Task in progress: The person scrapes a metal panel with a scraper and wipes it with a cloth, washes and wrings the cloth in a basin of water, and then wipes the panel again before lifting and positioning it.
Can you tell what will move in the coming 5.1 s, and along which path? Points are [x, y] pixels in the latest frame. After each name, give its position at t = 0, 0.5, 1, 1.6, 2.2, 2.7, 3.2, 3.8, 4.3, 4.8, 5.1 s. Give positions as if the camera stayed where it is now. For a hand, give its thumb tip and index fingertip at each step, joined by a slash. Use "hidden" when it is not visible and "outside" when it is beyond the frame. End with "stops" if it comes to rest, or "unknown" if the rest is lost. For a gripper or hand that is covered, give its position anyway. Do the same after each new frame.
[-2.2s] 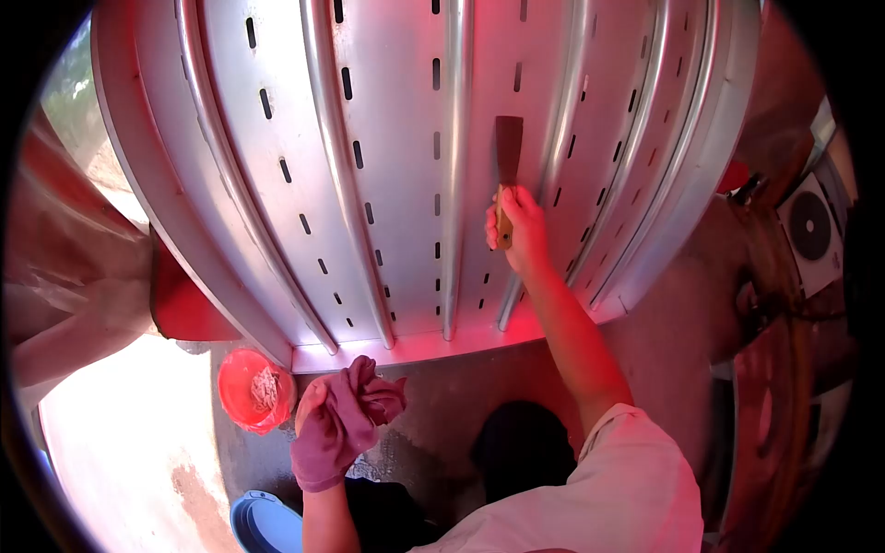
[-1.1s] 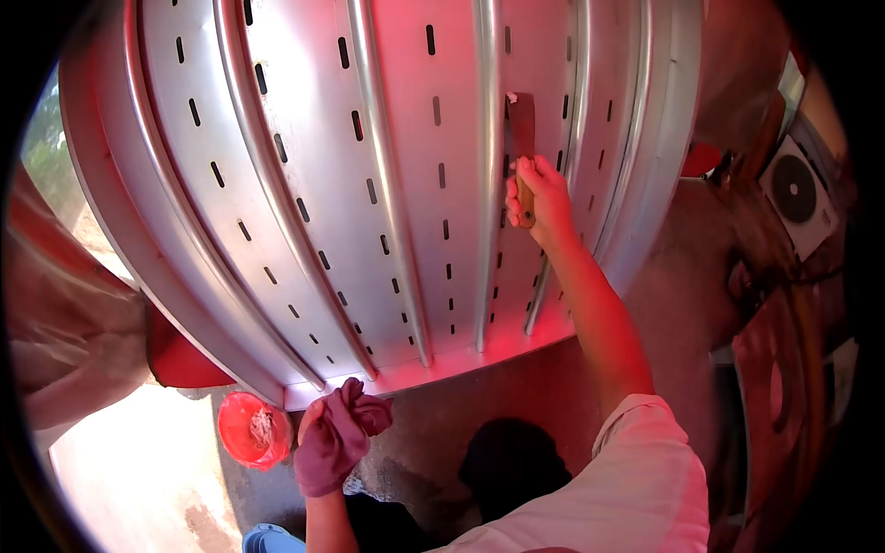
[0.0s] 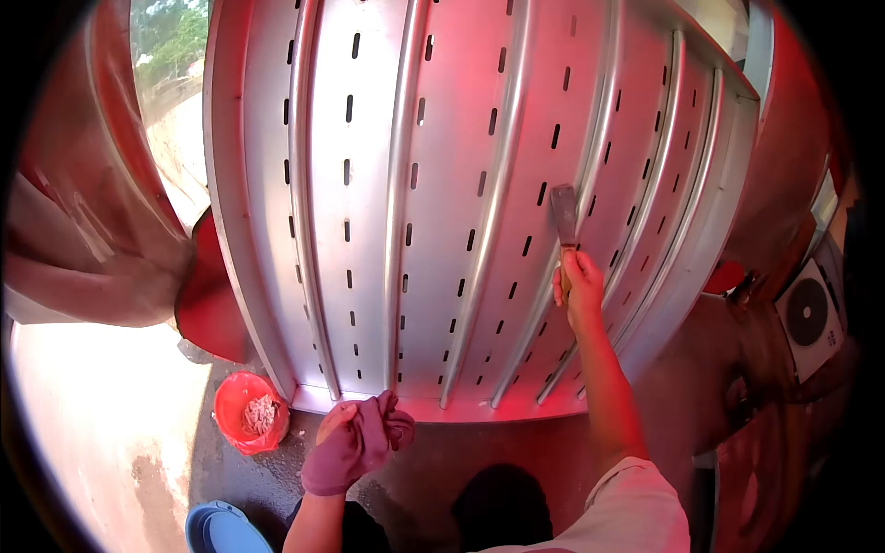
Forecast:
wooden-handled metal scraper: [567, 242] [421, 188] [403, 361] [521, 417] [491, 395] [494, 392] [489, 398] [447, 432] [449, 449] stops
purple cloth: [358, 440] [334, 426] [279, 462] [314, 455] [330, 453] [326, 448] [320, 445] [311, 464] [301, 478] [255, 477] [232, 469]
left hand: [357, 410]/[376, 408] [335, 393]/[352, 391] [232, 413]/[257, 409] [279, 407]/[306, 397] [290, 410]/[321, 400] [281, 407]/[315, 399] [275, 403]/[308, 399] [280, 439]/[320, 432] [256, 462]/[295, 455] [220, 470]/[255, 460] [201, 459]/[235, 448]
right hand: [578, 255]/[568, 258] [427, 203]/[418, 216] [403, 386]/[412, 391] [533, 422]/[530, 411] [495, 393]/[495, 390] [497, 395]/[493, 386] [493, 393]/[494, 388] [460, 418]/[459, 419] [419, 471]/[418, 464] [327, 439]/[326, 434] [303, 432]/[300, 423]

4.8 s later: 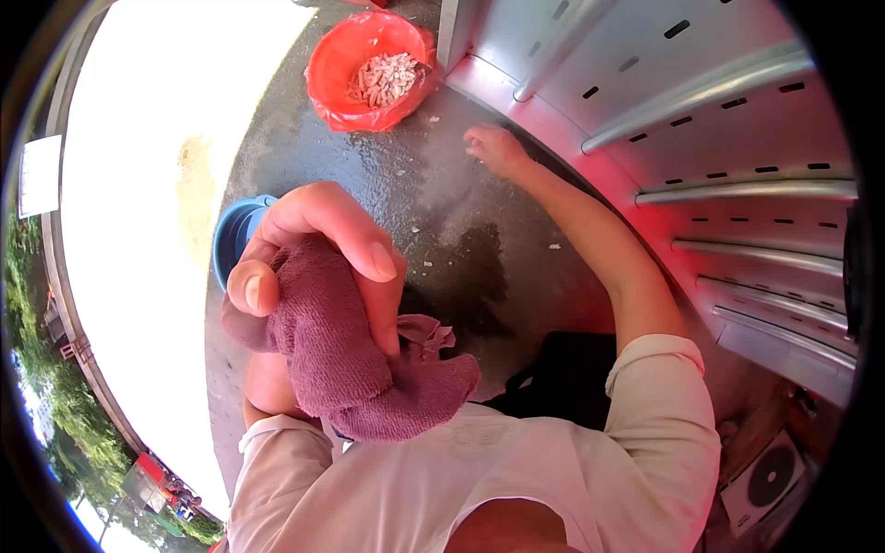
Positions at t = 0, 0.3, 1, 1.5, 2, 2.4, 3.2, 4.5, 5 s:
purple cloth: [353, 346] [271, 272] [349, 193] [463, 233] [466, 311] [386, 270] [423, 122] [824, 328] hidden
left hand: [222, 301]/[369, 263] [188, 221]/[305, 181] [280, 91]/[376, 82] [366, 76]/[496, 94] [567, 254]/[602, 245] [429, 196]/[510, 199] [343, 59]/[467, 35] [656, 242]/[656, 226] [655, 223]/[651, 210]
right hand: [469, 151]/[470, 143] [431, 122]/[432, 109] [519, 185]/[513, 179] [560, 251]/[560, 248] [394, 75]/[396, 68] [391, 97]/[401, 112] [585, 95]/[551, 57] unknown

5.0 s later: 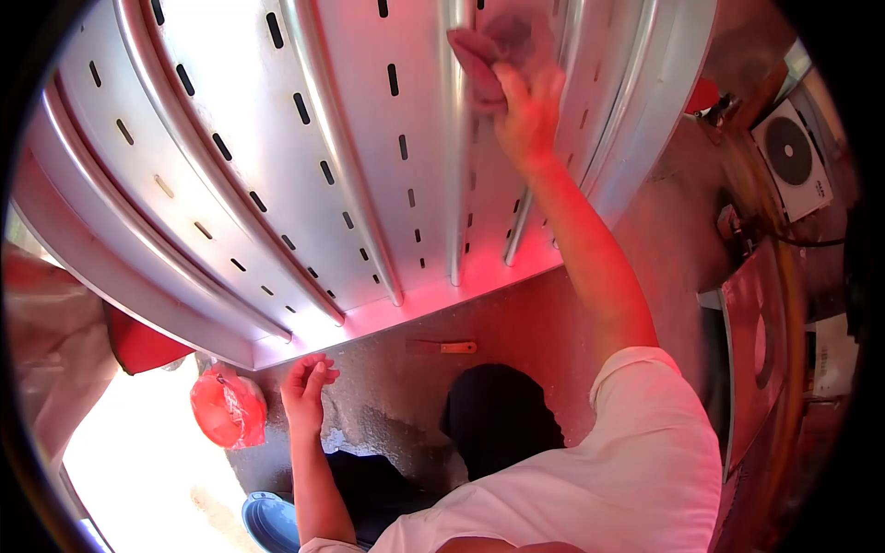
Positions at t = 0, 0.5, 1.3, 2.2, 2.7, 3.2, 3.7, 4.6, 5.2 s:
purple cloth: [503, 58] [538, 10] outside [592, 64] [613, 112] [601, 157] [536, 253] [419, 249] hidden
left hand: [321, 365]/[323, 356] [332, 360]/[333, 353] [343, 359]/[341, 354] unknown
right hand: [503, 100]/[494, 65] outside outside unknown

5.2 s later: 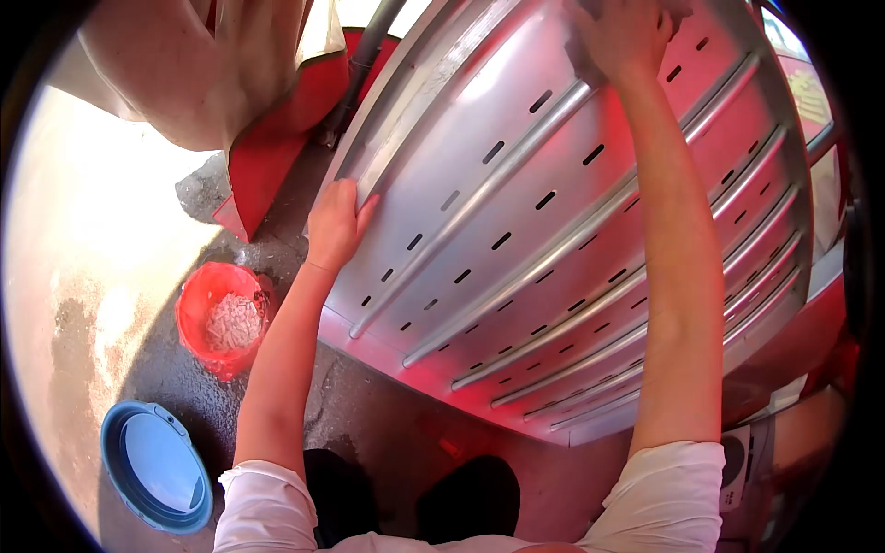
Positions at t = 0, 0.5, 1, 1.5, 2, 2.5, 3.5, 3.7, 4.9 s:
purple cloth: [595, 41] [490, 169] [627, 105] [559, 189] [597, 275] [577, 278] stops
left hand: [374, 199]/[354, 192] [372, 199]/[355, 189] [374, 200]/[356, 194] [375, 200]/[354, 194] [392, 200]/[384, 171] [554, 198]/[571, 192] [565, 191]/[564, 187] [562, 192]/[561, 181] [556, 190]/[559, 178]
right hand: [596, 11]/outside [501, 146]/[491, 114] [626, 98]/[652, 69] [568, 205]/[560, 177] [591, 299]/[605, 272] [560, 300]/[574, 279] [550, 300]/[573, 279] [558, 299]/[572, 280] [558, 300]/[571, 280]

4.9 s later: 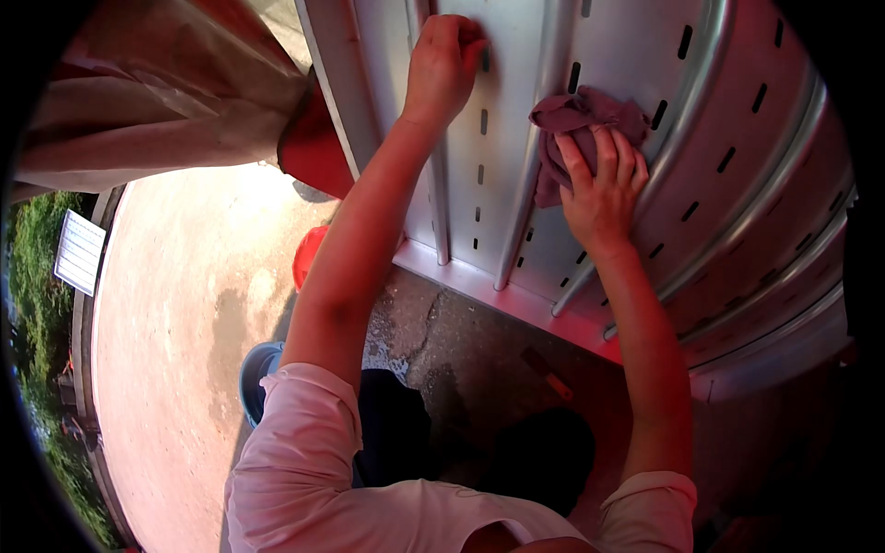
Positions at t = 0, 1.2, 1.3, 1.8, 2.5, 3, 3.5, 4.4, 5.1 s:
purple cloth: [581, 129] [580, 128] [580, 129] [579, 133] [534, 78] [460, 180] [469, 163] [577, 171] [498, 234]
left hand: [481, 42]/[468, 29] [471, 68]/[483, 44] [468, 77]/[485, 51] [486, 81]/[484, 51] [511, 348]/[498, 344] [505, 380]/[508, 368] [499, 351]/[504, 344] [475, 377]/[474, 381] [479, 383]/[478, 385]
right hand: [578, 173]/[561, 136] [573, 176]/[561, 133] [573, 177]/[562, 133] [572, 179]/[562, 135] [556, 74]/[524, 17] [471, 161]/[448, 142] [485, 152]/[456, 138] [564, 192]/[546, 166] [515, 249]/[493, 234]

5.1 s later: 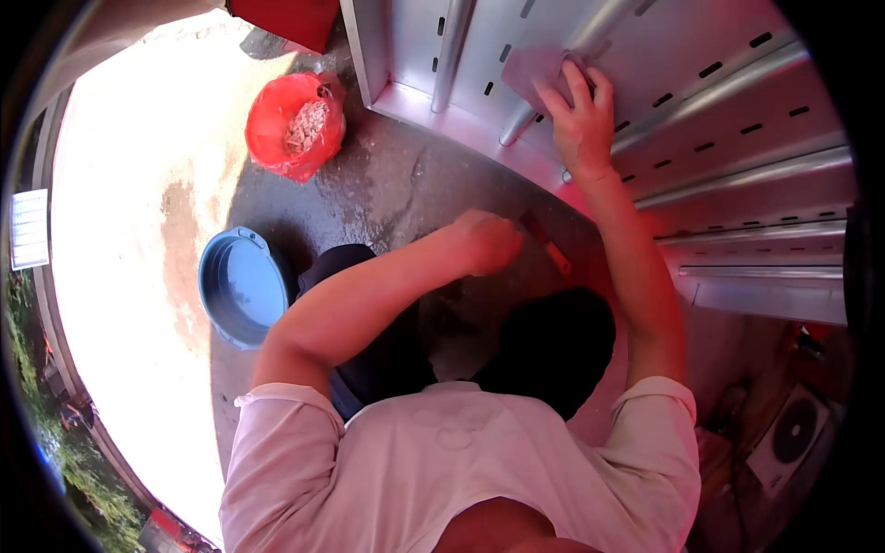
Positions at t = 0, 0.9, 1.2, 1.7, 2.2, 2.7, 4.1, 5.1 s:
purple cloth: [545, 79] [613, 192] [586, 201] [539, 178] [627, 193] [619, 276] [701, 285] [644, 278]
left hand: [502, 256]/[498, 258] [503, 191]/[493, 179] [557, 191]/[543, 164] [566, 185]/[559, 154] [578, 172]/[565, 147] [638, 256]/[635, 254] [690, 292]/[700, 282] [648, 286]/[656, 277]
right hand: [562, 100]/[539, 76] [626, 190]/[638, 164] [628, 185]/[612, 158] [567, 156]/[540, 149] [714, 219]/[709, 211] [672, 275]/[659, 254] [721, 281]/[734, 273] [672, 266]/[674, 257]

